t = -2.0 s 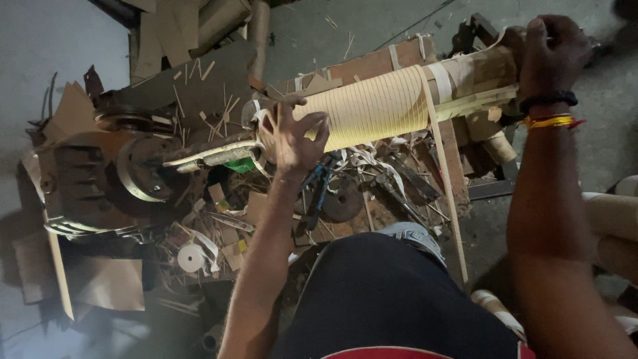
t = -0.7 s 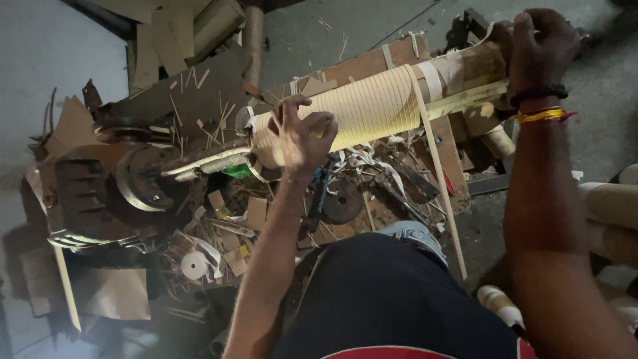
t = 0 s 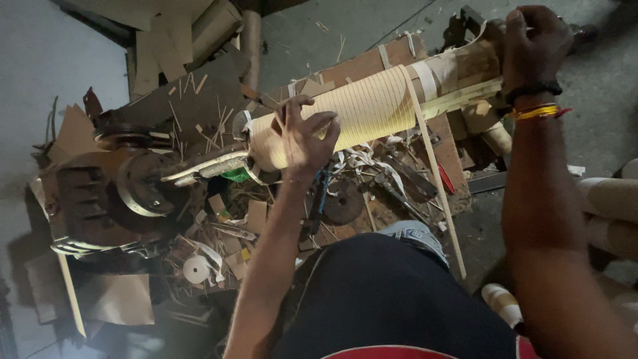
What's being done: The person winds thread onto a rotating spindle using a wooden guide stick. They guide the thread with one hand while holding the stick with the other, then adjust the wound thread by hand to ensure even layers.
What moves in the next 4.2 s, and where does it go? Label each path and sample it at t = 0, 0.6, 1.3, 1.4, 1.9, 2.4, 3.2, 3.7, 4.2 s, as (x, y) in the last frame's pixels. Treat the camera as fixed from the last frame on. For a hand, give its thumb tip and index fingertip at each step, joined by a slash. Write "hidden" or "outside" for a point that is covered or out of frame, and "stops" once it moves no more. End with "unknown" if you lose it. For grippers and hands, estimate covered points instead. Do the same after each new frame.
small thin wooden stick: (278, 120) (286, 117) (291, 112) (291, 111) (290, 109) (298, 107) (305, 103) (309, 100) (307, 95)
left hand: (335, 126)/(333, 121) (338, 124)/(341, 117) (342, 121)/(346, 113) (342, 121)/(346, 115) (349, 116)/(347, 110) (356, 110)/(351, 109) (363, 106)/(358, 105) (364, 110)/(364, 101) (368, 104)/(361, 101)

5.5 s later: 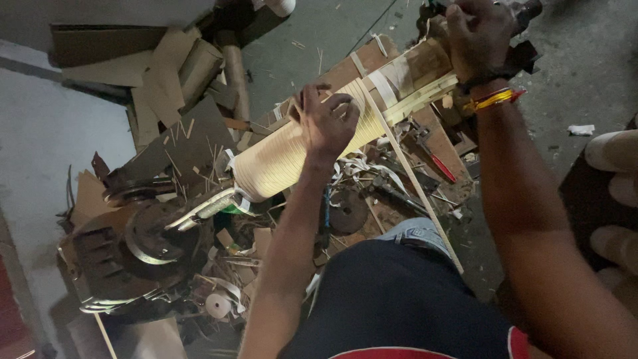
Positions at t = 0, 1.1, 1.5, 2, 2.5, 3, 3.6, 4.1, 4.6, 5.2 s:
small thin wooden stick: (297, 106) (301, 100) (305, 101) (318, 104) hidden hidden hidden hidden hidden hidden
left hand: (352, 108)/(348, 104) (364, 99)/(354, 97) (368, 98)/(358, 97) (367, 96)/(369, 86) (391, 88)/(390, 73) (255, 183)/(250, 181) (277, 163)/(273, 160) (261, 172)/(258, 168) (259, 179)/(256, 171) (270, 176)/(267, 170)
right hand: (458, 13)/(457, 9) (457, 11)/(456, 7) (459, 11)/(458, 5) (460, 6)/(460, 1) outside outside outside outside outside outside

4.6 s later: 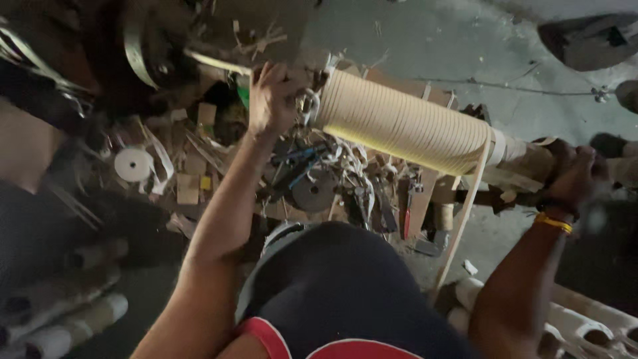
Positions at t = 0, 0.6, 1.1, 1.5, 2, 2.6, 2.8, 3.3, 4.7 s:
small thin wooden stick: hidden hidden (264, 90) (264, 89) (266, 88) (271, 87) (271, 86) (270, 87) (285, 79)
left hand: (297, 93)/(304, 85) (312, 101)/(315, 95) (310, 106)/(314, 98) (310, 106)/(316, 99) (316, 108)/(319, 99) (317, 110)/(326, 102) (318, 110)/(325, 101) (322, 110)/(324, 103) (335, 113)/(336, 105)
right hand: (590, 146)/(582, 146) (576, 155)/(570, 152) (578, 161)/(570, 157) (579, 159)/(567, 155) (578, 158)/(570, 152) (579, 158)/(568, 154) (577, 160)/(568, 155) (576, 159)/(568, 155) (573, 154)/(563, 154)

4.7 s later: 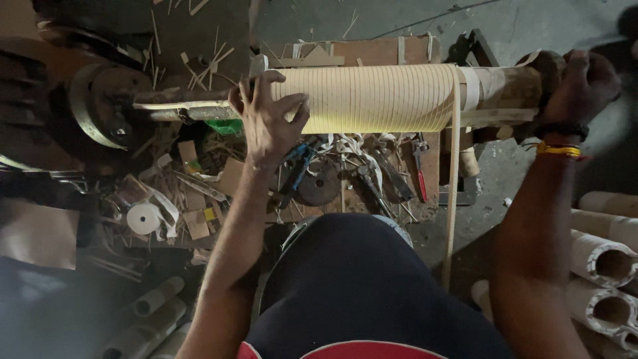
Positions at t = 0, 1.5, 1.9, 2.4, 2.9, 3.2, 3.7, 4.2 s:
small thin wooden stick: (242, 95) (256, 88) (258, 88) (263, 84) (262, 82) (262, 82) (269, 79) (269, 76)
left hand: (303, 109)/(301, 101) (310, 108)/(315, 101) (314, 104)/(316, 96) (318, 103)/(322, 94) (323, 102)/(318, 94) (323, 101)/(321, 92) (324, 100)/(327, 93) (328, 98)/(330, 88)
right hand: (580, 56)/(568, 60) (575, 57)/(565, 58) (574, 62)/(562, 58) (570, 62)/(559, 58) (567, 64)/(558, 59) stops

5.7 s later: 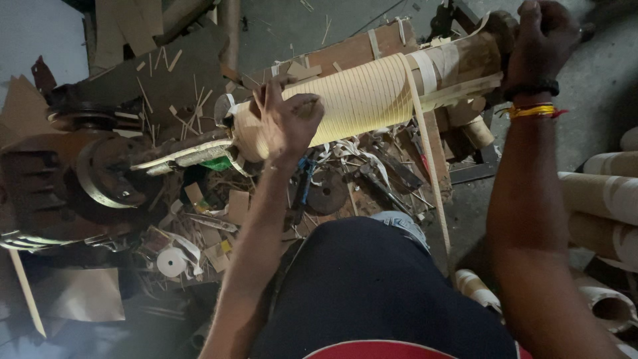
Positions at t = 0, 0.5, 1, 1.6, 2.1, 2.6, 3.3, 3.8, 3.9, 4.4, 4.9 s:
small thin wooden stick: (258, 101) (265, 95) (263, 96) (270, 90) (271, 89) (275, 85) (282, 79) (280, 80) (283, 76) (289, 70) (296, 66)
left hand: (320, 108)/(313, 103) (319, 110)/(322, 101) (327, 104)/(320, 102) (328, 98)/(328, 94) (334, 100)/(329, 90) (338, 94)/(333, 90) (338, 95)/(339, 90) (342, 91)/(336, 83) (343, 89)/(342, 82) (349, 85)/(344, 82) (350, 88)/(353, 81)
right hand: (535, 6)/(520, 16) (532, 6)/(520, 15) (533, 7)/(520, 15) (528, 9)/(516, 17) (528, 9)/(515, 17) (526, 3)/(515, 21) (524, 6)/(514, 16) (521, 10)/(513, 12) (520, 6)/(512, 11) (518, 5)/(514, 11) (516, 7)/(508, 22)

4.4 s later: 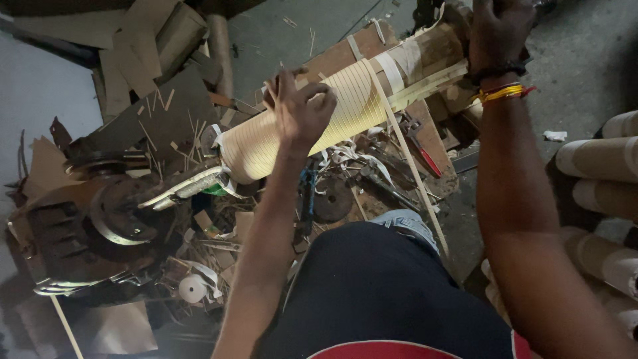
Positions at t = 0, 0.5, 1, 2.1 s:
small thin wooden stick: (271, 93) (277, 87) (276, 89) (288, 79)
left hand: (331, 96)/(326, 94) (332, 99)/(334, 92) (340, 92)/(333, 91) (347, 89)/(346, 81)

